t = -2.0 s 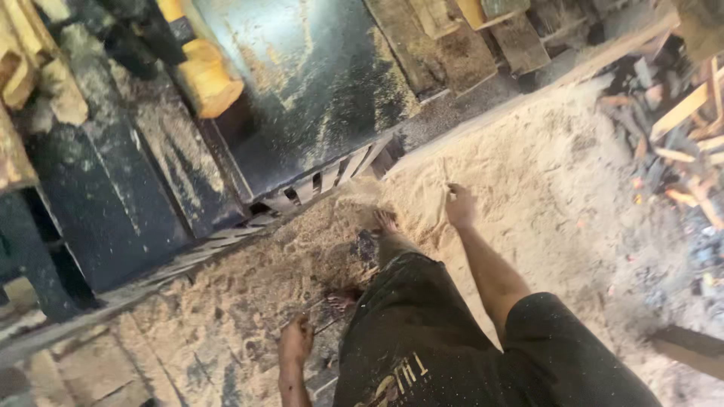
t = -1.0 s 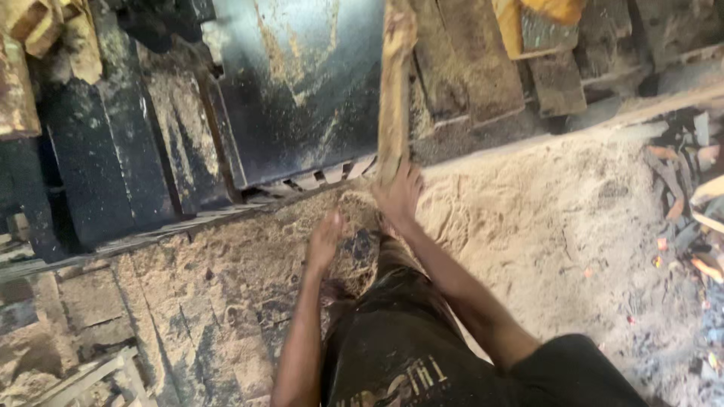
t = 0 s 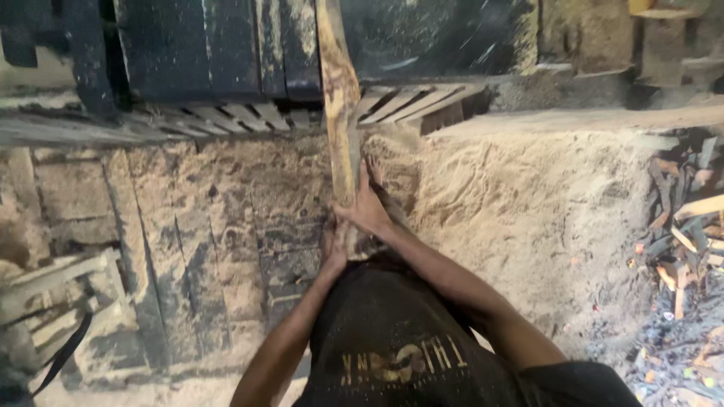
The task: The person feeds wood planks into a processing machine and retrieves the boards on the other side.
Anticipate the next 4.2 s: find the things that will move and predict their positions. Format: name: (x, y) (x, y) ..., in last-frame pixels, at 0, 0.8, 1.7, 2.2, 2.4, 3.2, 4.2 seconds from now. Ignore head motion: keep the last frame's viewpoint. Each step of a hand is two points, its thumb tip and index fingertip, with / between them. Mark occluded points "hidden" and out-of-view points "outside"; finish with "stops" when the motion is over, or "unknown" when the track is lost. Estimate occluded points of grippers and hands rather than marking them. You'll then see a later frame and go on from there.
narrow brown wood plank: (340, 113) (348, 70) (371, 33) (358, 6) (329, 4) (329, 4) hidden
curved yellow wood slab: outside outside outside outside outside (469, 23) (359, 157)
left hand: (344, 223)/(343, 211) (345, 142)/(341, 139) (368, 152)/(365, 134) (361, 88)/(359, 79) (346, 128)/(328, 96) (399, 147)/(392, 143) (361, 265)/(352, 243)
right hand: (334, 208)/(367, 159) (326, 119)/(372, 87) (396, 114)/(394, 105) (396, 39)/(393, 36) (463, 12)/outside (418, 130)/(474, 107) (365, 252)/(388, 220)

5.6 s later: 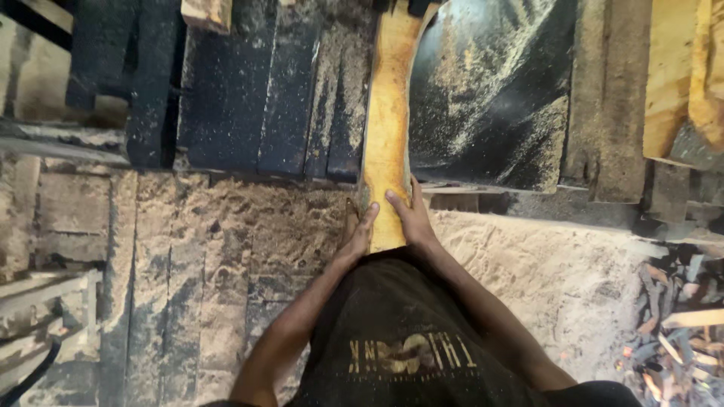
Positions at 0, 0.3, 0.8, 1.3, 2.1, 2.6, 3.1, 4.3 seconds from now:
curved yellow wood slab: (389, 119) (381, 116) (398, 107) (404, 88) (405, 35) stops
short orange-brown wood block: hidden hidden hidden hidden hidden hidden (671, 94) (462, 162)
left hand: (376, 208)/(368, 196) (374, 195)/(353, 186) (366, 224)/(368, 206) (372, 201)/(375, 180) (387, 189)/(382, 175) (358, 307)/(346, 302) (384, 280)/(369, 280) (343, 273)/(338, 264)
right hand: (390, 194)/(405, 176) (391, 172)/(406, 162) (428, 174)/(426, 164) (446, 150)/(444, 137) (445, 153)/(460, 141) (629, 167)/(641, 167) (668, 85)/(693, 81) (472, 198)/(491, 188)

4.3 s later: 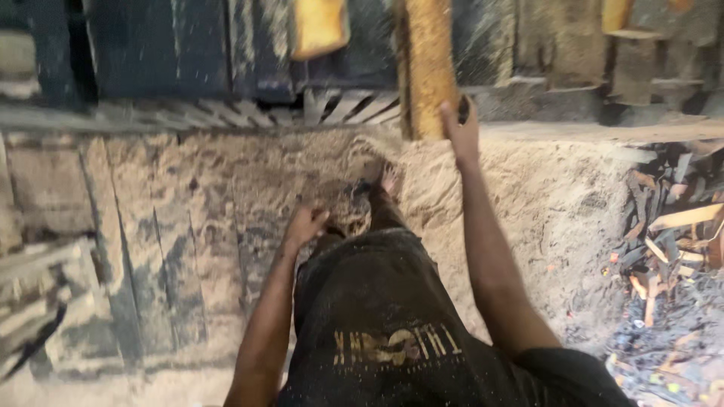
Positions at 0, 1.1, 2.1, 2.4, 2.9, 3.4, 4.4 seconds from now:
curved yellow wood slab: (319, 27) hidden hidden hidden hidden hidden outside
short orange-brown wood block: (428, 68) (332, 119) (335, 52) (335, 41) (336, 36) (330, 9) outside
left hand: (328, 211)/(323, 204) (318, 188)/(300, 175) (320, 106)/(325, 111) (325, 127)/(305, 120) (320, 117)/(310, 102) (313, 80)/(305, 71) (308, 107)/(304, 108)
right hand: (442, 105)/(465, 94) (341, 178)/(364, 166) (348, 82)/(363, 77) (348, 75)/(360, 71) (347, 56)/(360, 56) (363, 28)/(363, 23) outside

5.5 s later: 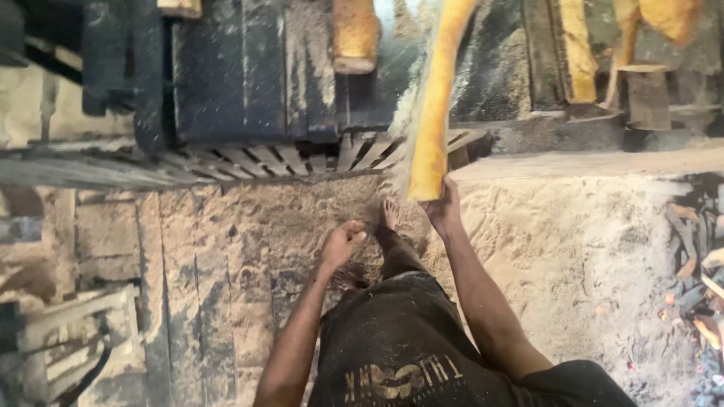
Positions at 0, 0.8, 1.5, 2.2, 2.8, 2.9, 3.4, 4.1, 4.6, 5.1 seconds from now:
curved yellow wood slab: (436, 96) (426, 86) (430, 91) (415, 117) (351, 166) (351, 160) (350, 136) (343, 108) (347, 107) (353, 92)
left hand: (362, 235)/(360, 227) (335, 248)/(333, 240) (355, 219)/(356, 214) (388, 190)/(381, 184) (353, 252)/(344, 241) (351, 243)/(346, 235) (347, 213)/(344, 204) (344, 172)/(344, 172) (345, 226)/(340, 205) (350, 207)/(346, 183)
right hand: (442, 177)/(438, 163) (426, 178)/(414, 172) (421, 177)/(425, 169) (398, 178)/(418, 169) (354, 236)/(378, 214) (355, 227)/(377, 207) (355, 201)/(377, 182) (351, 160)/(370, 145) (382, 174)/(380, 167) (392, 151)/(385, 144)

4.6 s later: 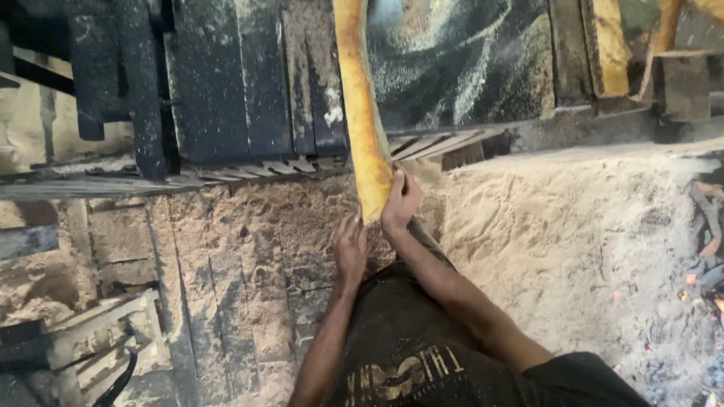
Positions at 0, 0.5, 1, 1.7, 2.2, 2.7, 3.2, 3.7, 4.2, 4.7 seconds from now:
curved yellow wood slab: (359, 102) (364, 86) (362, 51) (340, 57) stops
short orange-brown wood block: (318, 46) (318, 46) (318, 46) (544, 1) (483, 106) (411, 181) (296, 163) (270, 111) (288, 96) (336, 79)
left hand: (365, 226)/(358, 206) (368, 207)/(363, 183) (359, 147)/(357, 126) (357, 262)/(351, 263) (399, 198)/(400, 194) (397, 218)/(383, 198) (329, 214)/(334, 204) (323, 165)/(322, 167) (329, 165)/(330, 167) (338, 171)/(339, 158)
right hand: (400, 171)/(396, 164) (410, 147)/(402, 139) (407, 86)/(406, 76) (511, 58)/(551, 15) (426, 178)/(470, 152) (386, 198)/(427, 173) (316, 200)/(351, 167) (311, 149)/(356, 117) (324, 123)/(356, 105) (386, 123)/(390, 111)

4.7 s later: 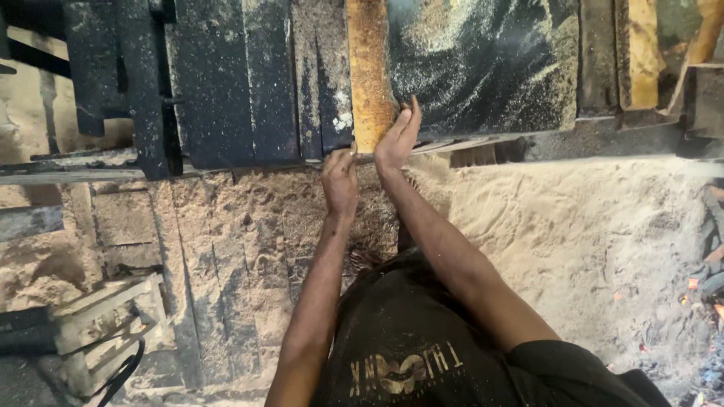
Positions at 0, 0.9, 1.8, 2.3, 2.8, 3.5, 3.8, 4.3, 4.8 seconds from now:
curved yellow wood slab: (362, 36) (362, 36) (502, 12) (404, 123) (361, 179) (322, 166) (317, 139) (320, 122) (327, 149)
short orange-brown wood block: (370, 70) (433, 48) (433, 48) (433, 48) (433, 48) hidden hidden hidden hidden
left hand: (355, 159)/(357, 146) (358, 193)/(347, 191) (380, 237)/(372, 232) (370, 224)/(373, 221) (343, 298)/(343, 281) (320, 269)/(326, 259) (318, 248)/(327, 240) (310, 217)/(318, 209) (324, 254)/(318, 236)
right hand: (408, 111)/(413, 97) (484, 75)/(497, 59) (469, 141)/(511, 115) (387, 226)/(405, 209) (334, 271)/(368, 234) (301, 252)/(332, 202) (301, 224)/(325, 181) (299, 190)/(328, 155) (335, 207)/(342, 192)

